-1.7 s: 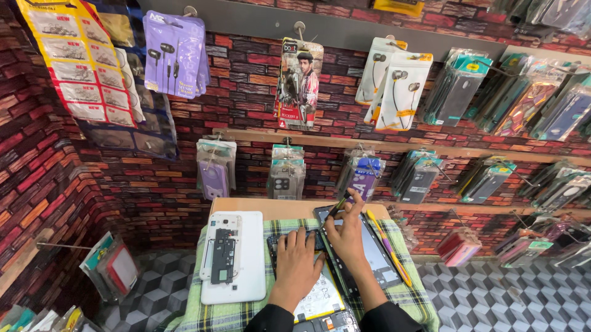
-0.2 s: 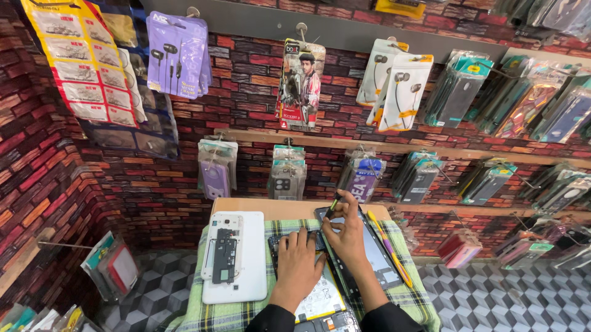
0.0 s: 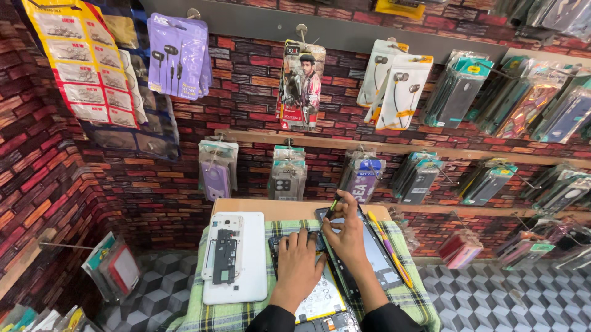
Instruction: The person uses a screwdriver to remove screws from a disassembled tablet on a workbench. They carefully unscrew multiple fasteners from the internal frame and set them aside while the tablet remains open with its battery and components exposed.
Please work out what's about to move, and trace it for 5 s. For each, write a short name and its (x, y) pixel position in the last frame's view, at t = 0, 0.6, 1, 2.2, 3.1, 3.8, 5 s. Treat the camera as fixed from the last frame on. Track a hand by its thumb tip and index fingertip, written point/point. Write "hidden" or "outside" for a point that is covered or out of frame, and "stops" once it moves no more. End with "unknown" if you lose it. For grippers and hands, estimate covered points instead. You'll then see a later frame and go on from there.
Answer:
green and black precision screwdriver: (331, 210) (331, 211) (331, 210) (332, 213) (335, 213) (332, 212) (355, 209)
left hand: (325, 256)/(312, 236) (325, 257)/(312, 236) (325, 257)/(312, 238) (310, 306)/(307, 289) (307, 304)/(306, 291) stops
right hand: (325, 219)/(339, 191) (326, 219)/(341, 191) (328, 216)/(339, 192) (327, 217)/(341, 198) (322, 217)/(346, 200) (326, 220)/(343, 195) (346, 219)/(365, 192)

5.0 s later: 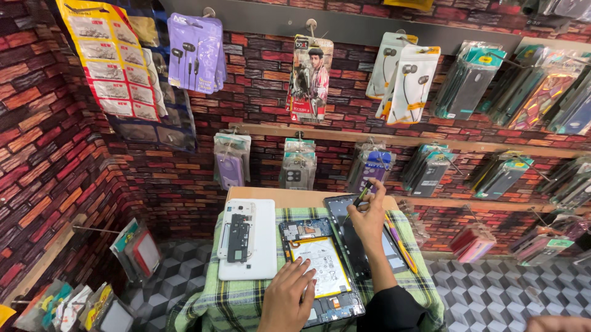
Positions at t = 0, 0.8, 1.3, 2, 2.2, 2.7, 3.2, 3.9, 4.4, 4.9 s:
green and black precision screwdriver: (361, 196) (358, 197) (362, 196) (362, 197) (354, 199) (332, 202) (328, 203) (310, 211) stops
left hand: (310, 283)/(311, 272) (314, 293)/(316, 290) (315, 293)/(317, 289) (315, 292)/(317, 288) (315, 292)/(316, 289) stops
right hand: (352, 207)/(371, 180) (350, 206)/(370, 181) (353, 205)/(375, 181) (353, 205)/(375, 180) (350, 206)/(371, 178) (329, 208)/(349, 184) (325, 208)/(345, 185) (308, 219)/(325, 192) stops

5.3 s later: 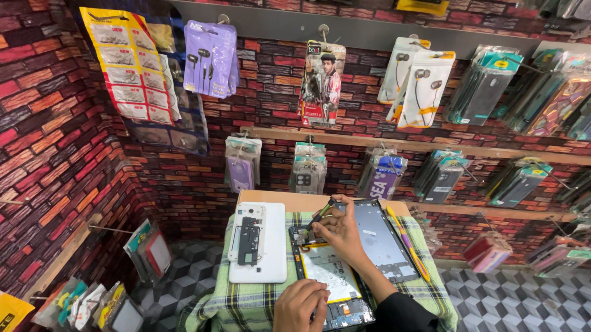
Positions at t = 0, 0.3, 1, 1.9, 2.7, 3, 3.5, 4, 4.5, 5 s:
green and black precision screwdriver: (319, 217) (319, 216) (308, 216) (312, 219) (311, 219) (313, 218) (313, 221) (322, 209) (393, 205) (387, 205)
right hand: (315, 225)/(332, 199) (315, 226)/(332, 198) (307, 229)/(313, 199) (300, 225)/(320, 204) (307, 228)/(318, 207) (308, 226)/(320, 207) (301, 229)/(321, 208) (317, 216)/(332, 192) (381, 207)/(413, 195) (377, 208)/(403, 191)

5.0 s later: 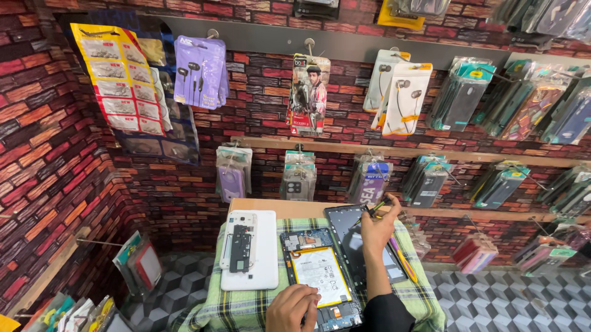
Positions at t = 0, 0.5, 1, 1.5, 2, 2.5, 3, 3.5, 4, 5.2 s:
green and black precision screwdriver: (375, 209) (376, 207) (324, 212) (311, 218) stops
right hand: (366, 213)/(390, 195) (365, 209)/(393, 195) (322, 213)/(340, 194) (309, 223)/(324, 200) stops

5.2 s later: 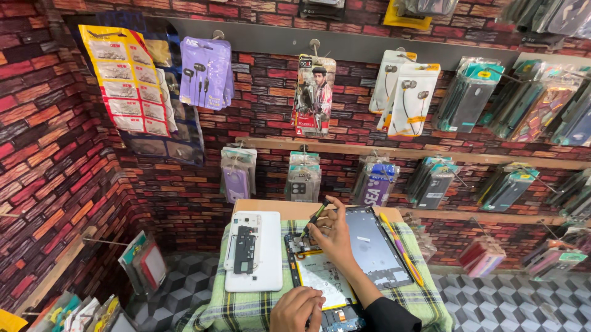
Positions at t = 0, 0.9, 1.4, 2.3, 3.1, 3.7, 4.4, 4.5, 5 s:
green and black precision screwdriver: (315, 218) (315, 216) (316, 217) (314, 217) (309, 222) (306, 221) (308, 229) (306, 227) (308, 224)
left hand: (316, 303)/(321, 304) (302, 273)/(300, 266) (292, 262)/(292, 241) (298, 272)/(293, 256) (306, 295)/(307, 281) stops
right hand: (310, 226)/(327, 198) (309, 227)/(327, 198) (309, 226)/(327, 198) (308, 227)/(324, 197) (300, 228)/(316, 209) (302, 235)/(314, 211) (296, 238)/(315, 215) (300, 237)/(312, 215) (299, 235)/(317, 207)

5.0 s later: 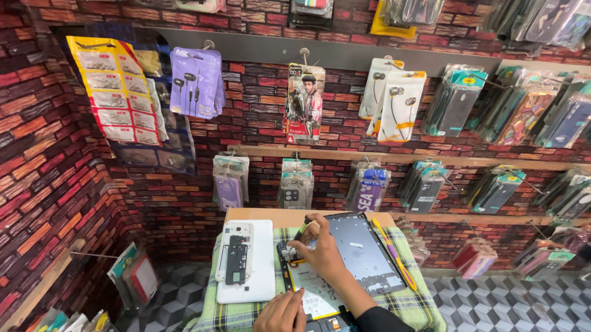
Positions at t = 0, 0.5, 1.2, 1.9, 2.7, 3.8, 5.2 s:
green and black precision screwdriver: (301, 231) (303, 228) (370, 216) (368, 217) (368, 216) (325, 226) (362, 214)
left hand: (297, 305)/(299, 291) (298, 305)/(300, 292) (298, 305)/(300, 292) (297, 306)/(300, 292) (299, 306)/(300, 292) (298, 305)/(300, 292) (320, 272)/(312, 257)
right hand: (291, 242)/(310, 214) (297, 237)/(313, 208) (359, 223)/(386, 203) (356, 225)/(383, 203) (357, 223)/(383, 202) (324, 233)/(337, 202) (352, 222)/(374, 199)

